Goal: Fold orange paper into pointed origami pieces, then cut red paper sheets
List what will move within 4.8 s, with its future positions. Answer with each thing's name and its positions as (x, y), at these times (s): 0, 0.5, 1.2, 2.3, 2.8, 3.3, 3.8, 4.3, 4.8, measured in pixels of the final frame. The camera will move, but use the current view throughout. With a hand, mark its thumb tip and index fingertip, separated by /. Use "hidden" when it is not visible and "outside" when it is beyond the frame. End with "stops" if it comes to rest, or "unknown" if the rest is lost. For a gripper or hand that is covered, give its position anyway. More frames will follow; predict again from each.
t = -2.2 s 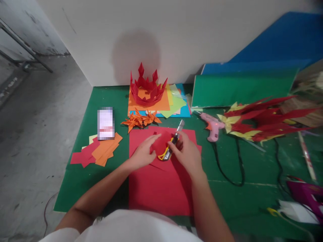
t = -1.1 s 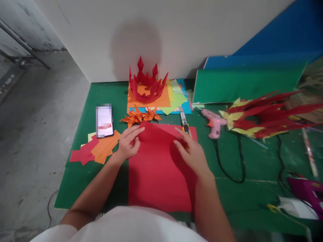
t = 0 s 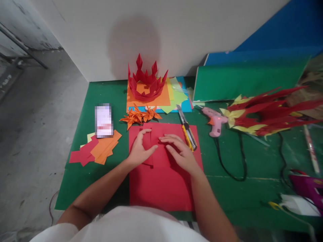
left hand: (156, 145)/(150, 131) (156, 143)/(149, 128) (154, 140)/(147, 134) (146, 139)/(149, 138) (146, 140)/(149, 139) stops
right hand: (167, 145)/(161, 141) (164, 146)/(161, 142) (165, 140)/(164, 140) (159, 144)/(164, 129) (156, 147)/(150, 138) (158, 146)/(151, 138) (162, 145)/(156, 139) (159, 158)/(157, 141) (166, 130)/(171, 118)

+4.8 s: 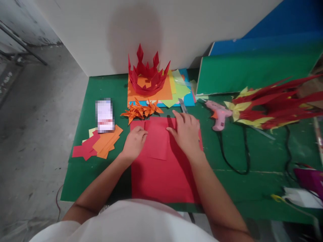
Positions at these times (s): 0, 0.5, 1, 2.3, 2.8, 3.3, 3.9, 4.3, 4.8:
yellow utility knife: (184, 109) (186, 117) (201, 126) (185, 147) (184, 140) (186, 139) (188, 138) (188, 137) (186, 133)
small red paper piece: (156, 138) (156, 138) (153, 147) (151, 141) (149, 137) stops
left hand: (145, 134)/(149, 135) (145, 137)/(150, 135) (139, 151)/(144, 145) (151, 140)/(151, 135) (156, 142)/(157, 129) unknown
right hand: (168, 124)/(174, 112) (178, 120)/(185, 113) (198, 130)/(198, 116) (177, 147)/(176, 144) (176, 141)/(173, 135) (179, 139)/(176, 135) (182, 138)/(178, 134) (181, 138)/(177, 133) (179, 136)/(176, 132)

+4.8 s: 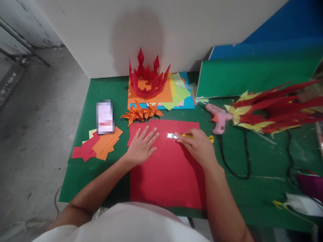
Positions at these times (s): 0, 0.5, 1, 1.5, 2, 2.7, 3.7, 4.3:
yellow utility knife: (186, 136) (185, 135) (178, 130) (183, 139) (180, 138) (180, 129) (213, 137) (213, 137)
small red paper piece: (148, 138) (148, 140) (148, 141) (148, 142) (149, 143) (149, 141) (150, 141) (156, 160)
large red paper sheet: (166, 163) (166, 163) (166, 163) (166, 163) (166, 163) (166, 163) (166, 163) (180, 146)
right hand: (179, 139)/(175, 135) (177, 138)/(173, 134) (169, 132)/(166, 128) (175, 141)/(172, 137) (170, 140)/(167, 135) (175, 131)/(172, 126) (169, 136)/(171, 130) (201, 126)/(204, 123)

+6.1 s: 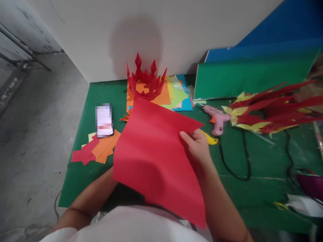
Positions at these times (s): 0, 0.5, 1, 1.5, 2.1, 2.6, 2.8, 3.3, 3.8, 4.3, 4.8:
large red paper sheet: (160, 155) (167, 145) (169, 131) (167, 128) (163, 141) (165, 125) (168, 130) (166, 137) (163, 133) stops
left hand: (138, 135)/(139, 130) (142, 137)/(135, 142) (128, 129)/(127, 135) (126, 128)/(125, 134) (134, 132)/(132, 123) (133, 128)/(129, 129) (138, 132)/(136, 133) (154, 140)/(153, 135) (155, 139)/(151, 134) (148, 134)/(151, 140) (148, 135)/(152, 139)

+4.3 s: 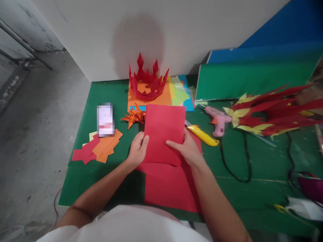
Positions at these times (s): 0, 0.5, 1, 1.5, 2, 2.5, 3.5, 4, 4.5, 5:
large red paper sheet: (164, 134) (163, 135) (163, 135) (165, 138) (165, 142) (166, 141) (165, 141) (159, 153) (156, 146) (156, 147)
left hand: (149, 134)/(152, 140) (149, 135)/(153, 139) (149, 136)/(155, 134) (151, 138)/(151, 126) (148, 143)/(150, 125) (149, 143)/(151, 125) (148, 137)/(149, 127) (146, 142)/(150, 135) (141, 138)/(145, 130) (141, 139)/(145, 130)
right hand: (166, 140)/(173, 125) (166, 141)/(173, 124) (166, 141)/(172, 125) (169, 137)/(173, 127) (170, 136)/(171, 129) (171, 135)/(171, 131) (169, 136)/(171, 130) (158, 147)/(154, 133) (155, 149)/(145, 140) (150, 150)/(146, 140)

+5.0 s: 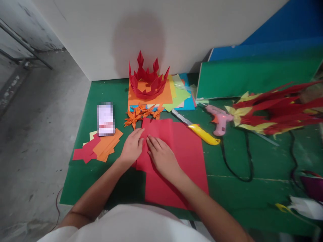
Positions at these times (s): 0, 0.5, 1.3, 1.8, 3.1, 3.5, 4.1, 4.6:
large red paper sheet: (156, 146) (156, 146) (156, 145) (156, 145) (151, 137) (151, 137) (149, 137) (146, 141)
left hand: (141, 138)/(146, 129) (141, 138)/(145, 130) (140, 138)/(144, 130) (141, 138)/(145, 130) (136, 133)/(138, 124) (136, 133)/(137, 124) (136, 133)/(138, 124) (131, 149)/(128, 136)
right hand: (151, 150)/(146, 139) (174, 142)/(170, 132) (172, 150)/(171, 141) (176, 142)/(172, 130) (166, 129)/(163, 124) (166, 139)/(165, 129) (172, 150)/(171, 136) (193, 132)/(190, 119)

